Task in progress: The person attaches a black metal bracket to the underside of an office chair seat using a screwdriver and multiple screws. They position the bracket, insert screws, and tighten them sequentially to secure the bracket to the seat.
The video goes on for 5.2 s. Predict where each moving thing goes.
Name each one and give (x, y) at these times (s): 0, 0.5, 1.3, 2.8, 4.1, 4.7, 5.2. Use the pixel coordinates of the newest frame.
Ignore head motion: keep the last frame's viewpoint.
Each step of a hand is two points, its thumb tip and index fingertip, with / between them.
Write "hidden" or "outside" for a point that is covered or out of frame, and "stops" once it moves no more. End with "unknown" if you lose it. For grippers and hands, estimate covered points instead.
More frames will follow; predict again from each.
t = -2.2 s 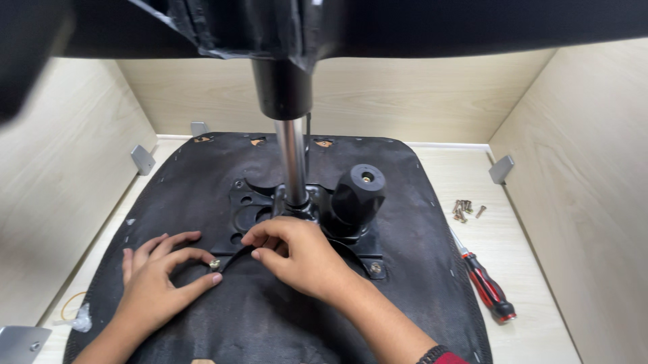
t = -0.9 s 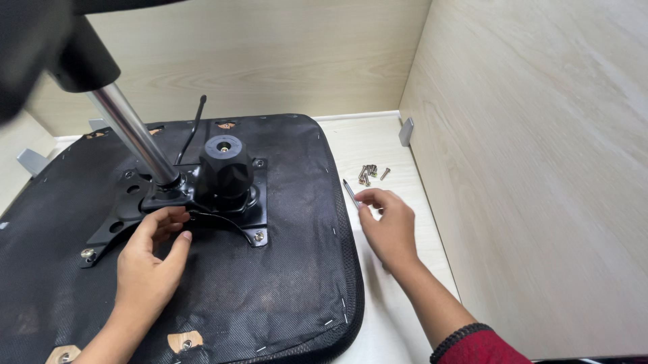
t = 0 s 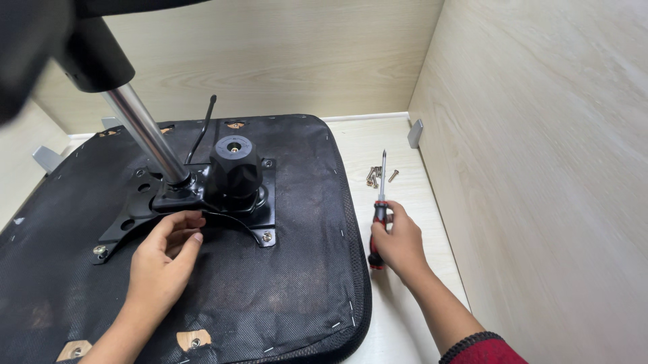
red and black screwdriver: (380, 215) (293, 198) (108, 234) (72, 210) (48, 204) (10, 203) outside
brass-colored screw: (100, 251) (100, 251) (100, 251) (103, 257) (104, 256) (99, 256) (68, 259)
left hand: (199, 234)/(200, 213) (174, 244)/(177, 221) (24, 241)/outside (95, 271)/(89, 258) (94, 266)/(91, 260) (86, 265)/(87, 254) (96, 268)/(92, 252)
right hand: (377, 226)/(387, 204) (296, 223)/(288, 182) (124, 256)/(114, 239) (65, 183)/(99, 170) (24, 191)/(62, 169) outside outside

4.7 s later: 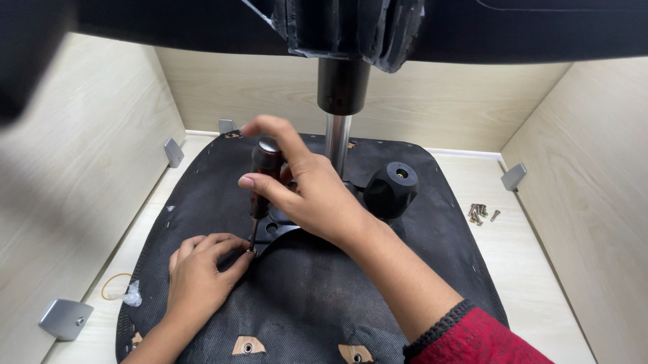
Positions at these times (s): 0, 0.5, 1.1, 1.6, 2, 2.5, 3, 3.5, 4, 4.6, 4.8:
red and black screwdriver: (260, 200) (249, 194) (238, 198) (243, 195) (243, 197) (258, 197) (249, 197) (246, 194) (242, 194) (253, 193) (253, 195)
left hand: (250, 258)/(245, 248) (255, 263)/(247, 246) (255, 260)/(244, 240) (239, 197)/(240, 180) (251, 207)/(257, 184) (260, 212)/(264, 186) (248, 215)/(249, 182) (242, 198)/(247, 178) (239, 193)/(238, 167) (255, 200)/(259, 174) (249, 202)/(259, 181)
right hand: (249, 186)/(255, 138) (237, 171)/(227, 133) (209, 186)/(212, 136) (198, 171)/(213, 128) (218, 171)/(237, 136) (232, 173)/(255, 147) (236, 182)/(245, 149) (233, 169)/(225, 140) (237, 172)/(207, 142) (244, 166)/(227, 141) (234, 168)/(236, 147)

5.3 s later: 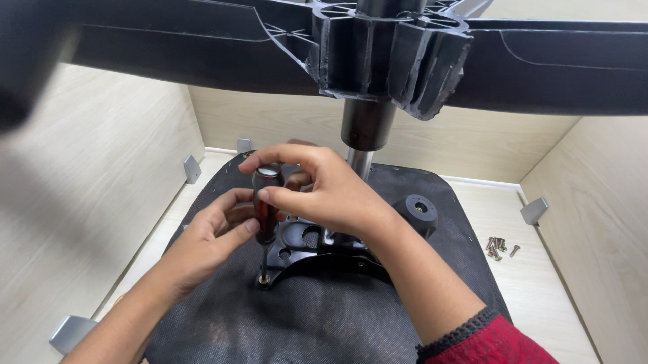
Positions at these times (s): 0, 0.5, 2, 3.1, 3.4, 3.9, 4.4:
left hand: (260, 222)/(270, 203) (264, 222)/(269, 193) (266, 241)/(272, 224) (265, 233)/(266, 214) (257, 221)/(262, 209) (266, 237)/(272, 212) (241, 292)/(247, 272)
right hand: (263, 194)/(248, 169) (270, 202)/(242, 171) (242, 213)/(237, 169) (242, 206)/(259, 171) (263, 205)/(245, 172) (257, 211)/(246, 174) (261, 194)/(256, 159)

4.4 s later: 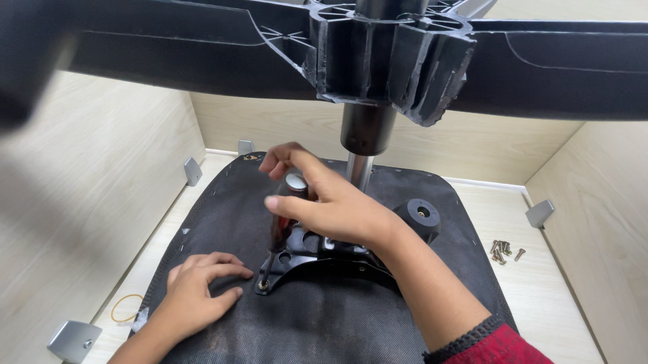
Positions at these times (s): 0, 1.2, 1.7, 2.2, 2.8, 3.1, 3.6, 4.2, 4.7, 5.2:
red and black screwdriver: (279, 230) (268, 227) (263, 232) (267, 233) (269, 231) (269, 232) (267, 231) (275, 231) stops
left hand: (242, 294)/(249, 274) (258, 288)/(256, 278) stops
right hand: (263, 198)/(258, 162) (249, 195)/(245, 160) (252, 207)/(242, 174) (248, 200)/(245, 181) (259, 203)/(244, 180) (246, 202)/(244, 179) (242, 203)/(239, 179) (247, 198)/(254, 174) (254, 202)/(265, 179) (259, 197)/(264, 176)

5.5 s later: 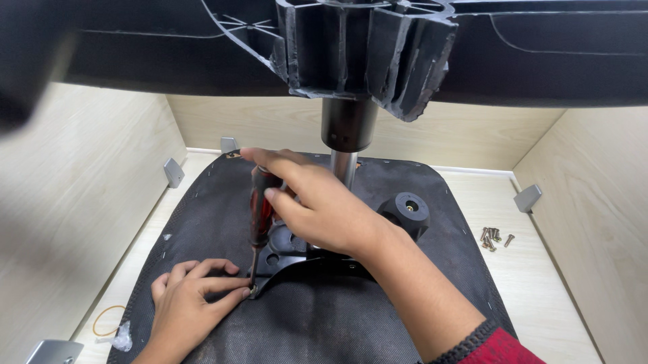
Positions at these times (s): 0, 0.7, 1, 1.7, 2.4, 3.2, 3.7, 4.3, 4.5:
red and black screwdriver: (259, 227) (261, 229) (268, 229) (271, 230) (258, 229) (259, 234) (263, 233) (273, 232) (268, 234)
right hand: (268, 192)/(242, 149) (264, 198)/(248, 152) (248, 199)/(268, 177) (259, 188)/(273, 182) (236, 201)/(250, 177) (233, 206)/(250, 183) (256, 195)/(247, 158) (261, 190)/(267, 164) (276, 206)/(261, 163)

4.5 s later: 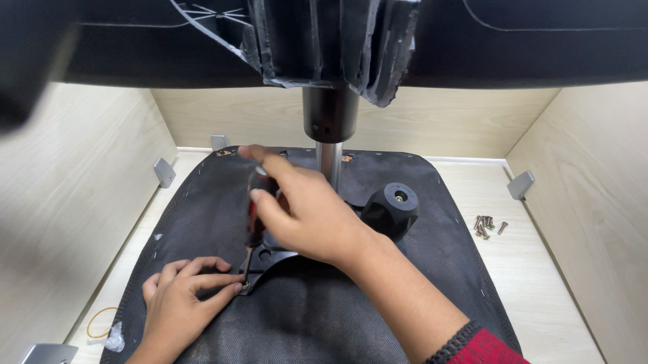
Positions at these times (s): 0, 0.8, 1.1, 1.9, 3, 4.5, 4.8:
red and black screwdriver: (254, 227) (255, 233) (246, 233) (241, 231) (269, 229) (547, 295) (523, 299)
left hand: (242, 289)/(238, 275) (230, 269)/(238, 245) (225, 237)/(240, 218) (247, 231)/(253, 219) (222, 278)/(229, 266) (402, 286)/(407, 264) (439, 278)/(441, 258)
right hand: (261, 199)/(245, 157) (261, 197)/(255, 174) (239, 202)/(242, 183) (226, 200)/(228, 162) (265, 180)/(303, 173) (609, 335)/(592, 335) (571, 322)/(563, 323)

